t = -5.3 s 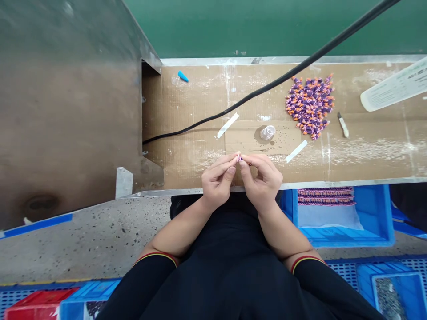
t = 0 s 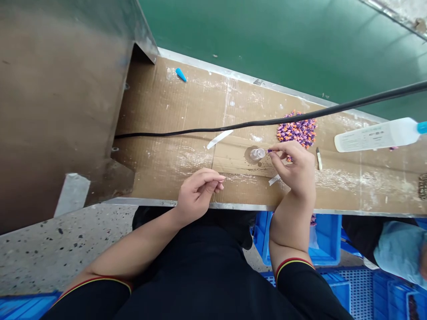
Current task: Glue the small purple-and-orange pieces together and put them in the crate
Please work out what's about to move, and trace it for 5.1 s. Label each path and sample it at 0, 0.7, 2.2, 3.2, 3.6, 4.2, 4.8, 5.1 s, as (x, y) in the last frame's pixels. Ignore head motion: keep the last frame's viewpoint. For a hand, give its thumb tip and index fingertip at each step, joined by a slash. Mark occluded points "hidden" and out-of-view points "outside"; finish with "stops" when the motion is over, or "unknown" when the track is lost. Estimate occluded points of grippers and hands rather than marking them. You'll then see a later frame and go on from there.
small purple-and-orange piece: (270, 151) (268, 153) (229, 181) (220, 183) (219, 185) (213, 180) stops
small pink piece: (221, 181) (221, 179) (213, 177) (212, 176) (212, 174) (208, 176) (211, 178) (212, 178)
left hand: (216, 180)/(226, 182) (216, 180)/(228, 176) (215, 180)/(213, 171) (213, 180)/(216, 176) (213, 180)/(215, 172) (204, 180)/(206, 176) (210, 183)/(212, 178) (210, 185)/(213, 180)
right hand: (271, 152)/(267, 153) (271, 153)/(267, 152) (230, 185)/(230, 181) (223, 187)/(222, 184) (221, 188)/(220, 185) (215, 184)/(212, 182) stops

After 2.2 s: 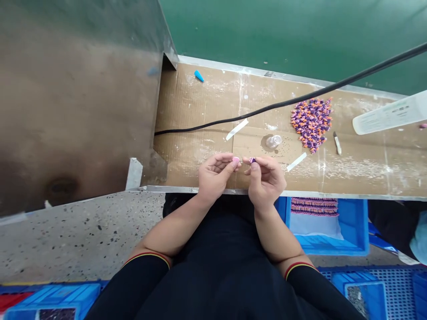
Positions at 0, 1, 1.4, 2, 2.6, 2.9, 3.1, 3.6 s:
small purple-and-orange piece: (252, 161) (244, 164) (244, 165) (237, 162) (239, 162) (239, 162) (242, 162) (245, 162)
left hand: (239, 161)/(234, 156) (238, 160)/(238, 160) (238, 161)/(237, 157) (230, 160)/(230, 160) (235, 164)/(235, 162) (234, 167)/(236, 162) (234, 169)/(239, 161) (236, 171)/(241, 161)
right hand: (253, 165)/(253, 161) (247, 167)/(246, 165) (245, 168)/(244, 165) (240, 165)/(237, 163) (240, 166)/(238, 164) (242, 165)/(239, 164) (244, 165)/(241, 163) (246, 165)/(244, 165)

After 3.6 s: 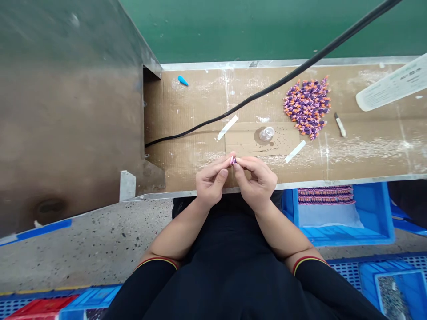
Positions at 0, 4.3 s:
left hand: (227, 171)/(231, 161) (199, 196)/(207, 194)
right hand: (236, 164)/(233, 164) (280, 125)/(275, 128)

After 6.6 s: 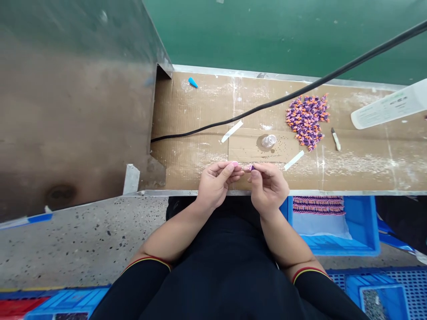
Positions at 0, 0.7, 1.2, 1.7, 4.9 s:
small purple-and-orange piece: (251, 167) (241, 166) (239, 166) (240, 165) hidden
right hand: (252, 171)/(250, 168) (242, 170)/(239, 164) (241, 168)/(238, 164) (241, 169)/(238, 165) (334, 114)/(330, 112)

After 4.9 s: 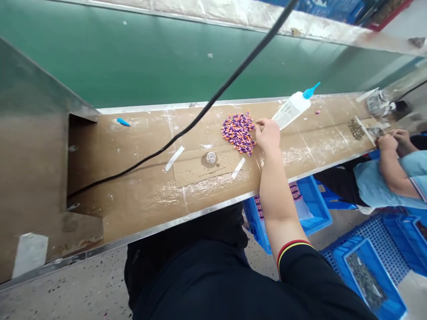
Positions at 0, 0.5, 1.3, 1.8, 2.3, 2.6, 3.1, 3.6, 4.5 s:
small purple-and-orange piece: (254, 125) (254, 127) (211, 156) (229, 154) (231, 158) (229, 162) (184, 196) (183, 195) (179, 194)
small pink piece: hidden hidden (148, 221) (162, 211) (177, 201) (177, 199) (179, 194) (172, 195) (175, 194)
right hand: (257, 126)/(254, 125) (256, 128)/(253, 125) (212, 155)/(208, 153) (231, 155)/(230, 152) (233, 158)/(234, 156) (229, 165)/(231, 163) (185, 200)/(182, 196) (187, 199)/(183, 195) (182, 197)/(180, 196)

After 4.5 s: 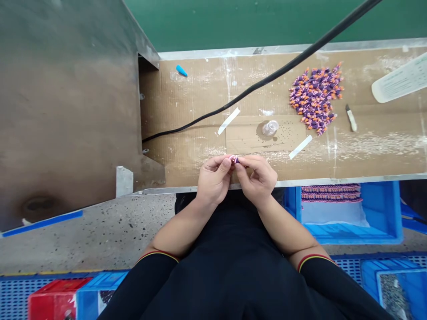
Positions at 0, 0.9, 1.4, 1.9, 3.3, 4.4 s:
small purple-and-orange piece: (236, 160) (234, 160) (236, 159) (236, 158) (235, 164) (236, 177)
small pink piece: (232, 158) (232, 159) (234, 158) (234, 158) (232, 163) (233, 181)
left hand: (231, 161)/(230, 158) (232, 163)/(231, 161) (223, 165)/(233, 160) (224, 166)/(232, 159) (228, 167)/(231, 165) (238, 178)/(232, 180)
right hand: (238, 163)/(236, 162) (236, 165)/(233, 162) (237, 163)/(235, 162) (238, 164)/(235, 161) (237, 168)/(236, 168) (236, 174)/(231, 174)

